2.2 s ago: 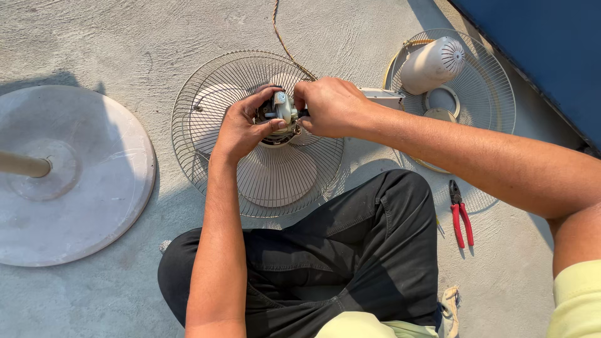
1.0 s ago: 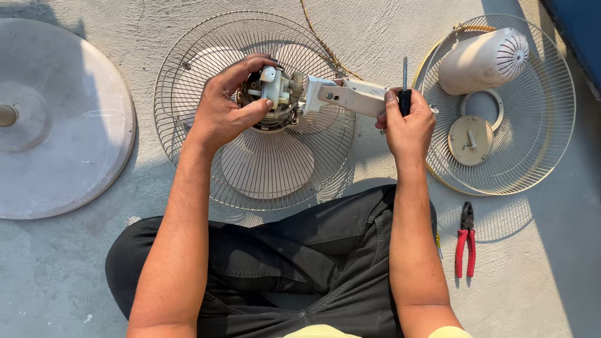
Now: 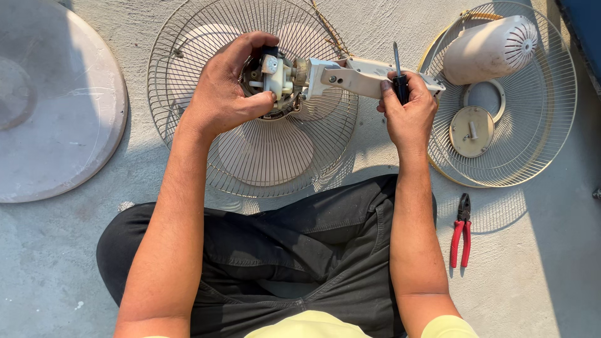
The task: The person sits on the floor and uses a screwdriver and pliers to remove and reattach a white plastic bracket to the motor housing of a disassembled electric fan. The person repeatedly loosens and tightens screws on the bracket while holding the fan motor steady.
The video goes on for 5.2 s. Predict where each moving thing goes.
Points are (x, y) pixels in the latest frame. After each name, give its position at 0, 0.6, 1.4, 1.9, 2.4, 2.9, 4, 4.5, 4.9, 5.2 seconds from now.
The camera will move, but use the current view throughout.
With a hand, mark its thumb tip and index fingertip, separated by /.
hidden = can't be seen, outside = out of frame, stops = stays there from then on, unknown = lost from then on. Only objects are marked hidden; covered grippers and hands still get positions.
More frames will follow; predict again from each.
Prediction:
fan head with motor, wire guard and white bracket: (272, 83) (277, 80) (273, 90) (272, 108) (267, 105) (278, 100) (275, 96) (275, 95) (269, 92) (269, 93)
black-handled screwdriver: (399, 79) (387, 80) (384, 77) (380, 78) (378, 78) (372, 92) (353, 106) (342, 102) stops
left hand: (267, 99)/(275, 42) (294, 121)/(280, 43) (291, 122)/(274, 61) (286, 142)/(267, 73) (289, 60)/(281, 39) (312, 86)/(314, 69) (321, 84)/(318, 62) (318, 81)/(317, 66) (311, 76)/(313, 62) (314, 77)/(314, 60)
right hand: (384, 81)/(390, 77) (376, 84)/(391, 66) (366, 85)/(380, 62) (363, 88)/(372, 68) (364, 92)/(374, 67) (364, 101)/(378, 89) (351, 110)/(357, 108) (351, 98)/(352, 104) (340, 96)/(344, 105) (339, 97)/(349, 107)

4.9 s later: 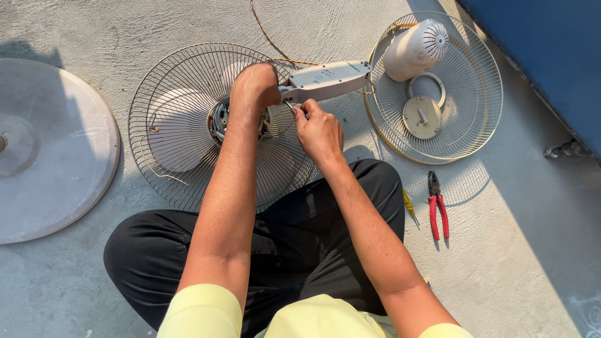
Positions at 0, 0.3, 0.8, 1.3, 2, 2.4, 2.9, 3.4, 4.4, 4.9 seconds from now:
left hand: (271, 102)/(270, 91) (274, 102)/(271, 90) (273, 100)/(271, 93) (276, 102)/(279, 90) (280, 100)/(278, 87) (281, 100)/(278, 89) (284, 102)/(279, 90) (284, 100)/(281, 88) stops
right hand: (294, 109)/(302, 117) (292, 110)/(304, 117) (307, 113)/(305, 113) (301, 110)/(291, 126) (305, 107)/(305, 115) (306, 112)/(318, 108) (307, 113)/(304, 120) (308, 108)/(302, 115) (302, 113)/(309, 109) (308, 103)/(304, 113)

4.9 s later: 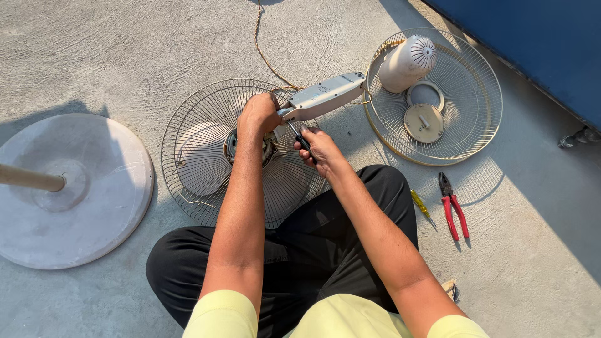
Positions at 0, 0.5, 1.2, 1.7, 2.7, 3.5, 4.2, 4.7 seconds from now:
right hand: (304, 126)/(303, 135) (304, 132)/(302, 134) (296, 142)/(308, 152) (304, 140)/(294, 142) (299, 138)/(306, 134) (289, 150)/(301, 143) (303, 146)/(287, 152) (300, 141)/(288, 149)

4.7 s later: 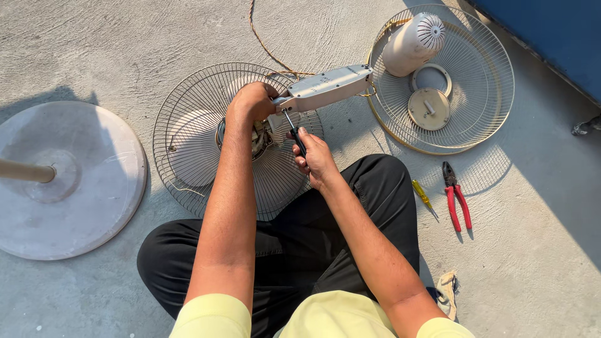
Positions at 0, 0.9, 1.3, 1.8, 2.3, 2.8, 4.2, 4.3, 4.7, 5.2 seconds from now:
right hand: (303, 128)/(290, 137) (298, 125)/(293, 134) (291, 134)/(298, 117) (299, 118)/(286, 125) (287, 129)/(296, 130) (301, 136)/(289, 140) (290, 131)/(303, 139) (290, 127)/(301, 137) (293, 117)/(282, 132) (303, 112)/(289, 127)

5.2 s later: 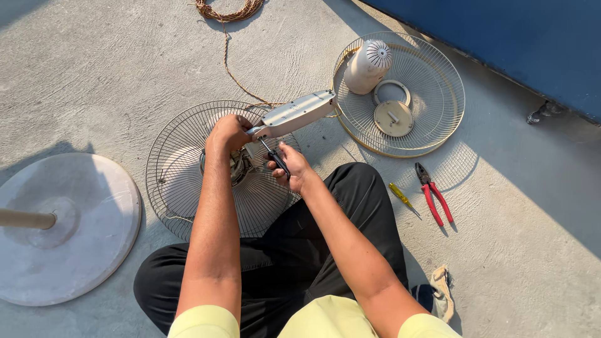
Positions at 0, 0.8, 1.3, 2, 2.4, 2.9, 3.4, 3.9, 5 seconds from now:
fan head with motor, wire guard and white bracket: (229, 163) (229, 169) (229, 170) (230, 171) (233, 174) (235, 176) (231, 176) stops
black-handled screwdriver: (273, 155) (274, 159) (272, 154) (275, 161) (279, 159) (292, 168) (280, 176) (277, 170) (276, 169)
left hand: (254, 143)/(252, 131) (256, 145)/(255, 136) (257, 145)/(254, 136) (261, 147)/(257, 138) (260, 149)/(258, 139) (261, 158)/(253, 141) (253, 156)/(254, 143) (255, 153)/(254, 144) (257, 153)/(257, 149)
right hand: (280, 142)/(270, 157) (285, 143)/(268, 154) (274, 156)/(277, 169) (277, 152)/(277, 157) (274, 159)/(284, 148) (290, 174)/(289, 175) (285, 170)/(281, 177) (283, 167)/(278, 174) (281, 166)/(276, 172)

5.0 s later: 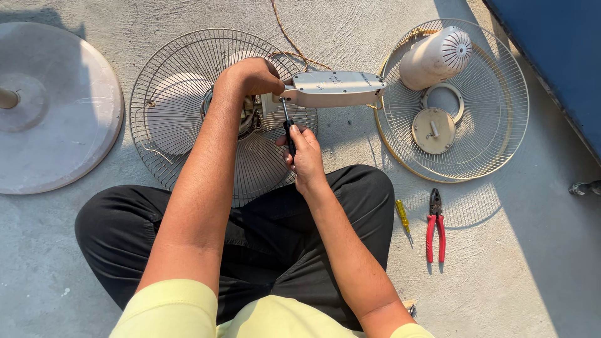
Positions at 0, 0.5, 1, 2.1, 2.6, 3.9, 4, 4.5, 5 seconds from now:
black-handled screwdriver: (288, 126) (286, 127) (287, 127) (287, 126) (288, 124) (289, 123) (293, 118) (299, 139) (322, 130)
right hand: (295, 126)/(286, 129) (294, 128)/(286, 132) (293, 128)/(285, 131) (293, 128)/(286, 129) (296, 127)/(287, 129) (293, 115)/(282, 130) (288, 119)/(296, 130) (300, 122)/(293, 125) (343, 94)/(327, 95)

